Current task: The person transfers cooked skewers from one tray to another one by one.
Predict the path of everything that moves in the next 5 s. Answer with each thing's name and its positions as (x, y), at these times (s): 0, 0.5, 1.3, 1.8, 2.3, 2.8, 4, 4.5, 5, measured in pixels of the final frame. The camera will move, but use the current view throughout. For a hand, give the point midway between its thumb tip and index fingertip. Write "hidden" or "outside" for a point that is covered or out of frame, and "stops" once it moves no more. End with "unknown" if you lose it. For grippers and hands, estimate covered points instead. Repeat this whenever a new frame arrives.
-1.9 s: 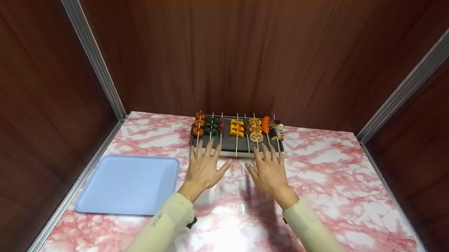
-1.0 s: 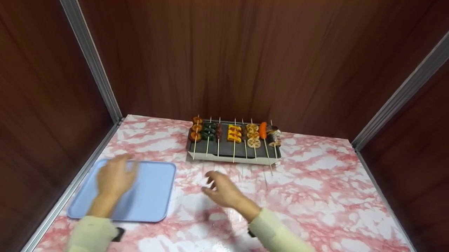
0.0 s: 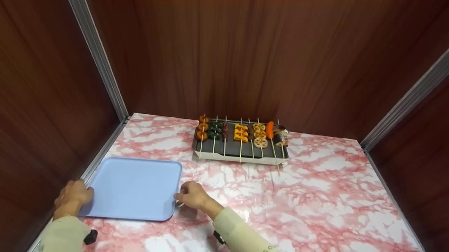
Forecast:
light blue plastic tray: (133, 188) (134, 188) (136, 192) (144, 194) (159, 191) (176, 191) (210, 191) (225, 190) (234, 191)
left hand: (91, 186) (91, 183) (91, 186) (99, 187) (114, 185) (131, 187) (167, 189) (181, 187) (192, 188)
right hand: (181, 193) (181, 193) (184, 199) (195, 200) (209, 199) (226, 197) (260, 197) (274, 196) (284, 196)

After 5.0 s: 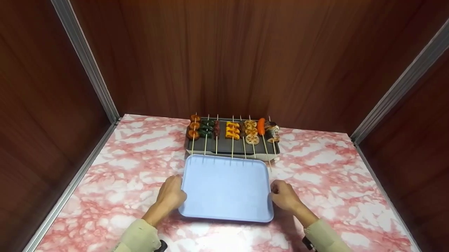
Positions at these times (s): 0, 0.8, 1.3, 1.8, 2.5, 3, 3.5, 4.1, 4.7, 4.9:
light blue plastic tray: (227, 188) (235, 191) stops
left hand: (184, 187) (195, 191) (196, 191) (198, 183) (203, 176) stops
right hand: (276, 191) (284, 193) (283, 194) (283, 193) (283, 193) (283, 192) (284, 166) (278, 145) stops

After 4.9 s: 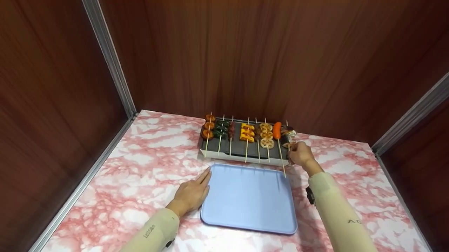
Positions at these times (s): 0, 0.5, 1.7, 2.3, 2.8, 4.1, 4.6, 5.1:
black and silver fish skewer: (288, 137) (294, 136) (313, 167) (304, 187) (294, 193) (288, 191) stops
right hand: (293, 152) (298, 155) (317, 191) (310, 212) (302, 218) (297, 214) stops

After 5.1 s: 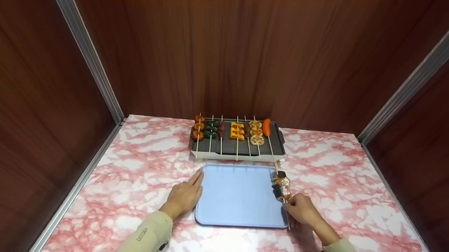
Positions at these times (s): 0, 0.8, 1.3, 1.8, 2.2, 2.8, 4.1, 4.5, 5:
orange sausage skewer: (267, 127) (267, 127) (267, 127) (267, 127) (266, 127) (266, 129) (282, 144) (278, 159) (275, 171)
right hand: (289, 207) (302, 183) (296, 157) (280, 153) (277, 153) (276, 156) (294, 185) (295, 205) (292, 215)

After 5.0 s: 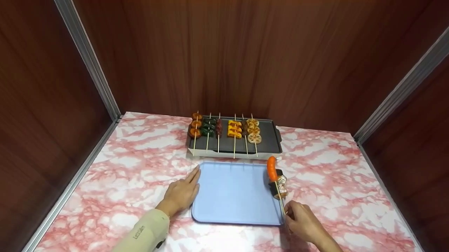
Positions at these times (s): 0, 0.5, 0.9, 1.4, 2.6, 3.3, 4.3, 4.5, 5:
orange sausage skewer: (272, 169) (269, 174) (267, 176) stops
right hand: (288, 213) (288, 215) (286, 218) (283, 217) (284, 196) (297, 163) (267, 143) (262, 145) (260, 146)

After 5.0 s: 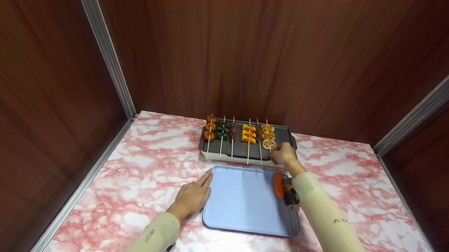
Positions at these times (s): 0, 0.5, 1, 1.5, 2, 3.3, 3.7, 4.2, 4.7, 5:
lotus root slice skewer: (268, 137) (270, 136) (277, 135) (290, 138) (295, 144) (288, 176) (283, 184) (278, 191) (271, 197) (269, 195)
right hand: (274, 153) (278, 153) (284, 154) (298, 159) (303, 168) (295, 202) (292, 211) (288, 219) (280, 222) (277, 221)

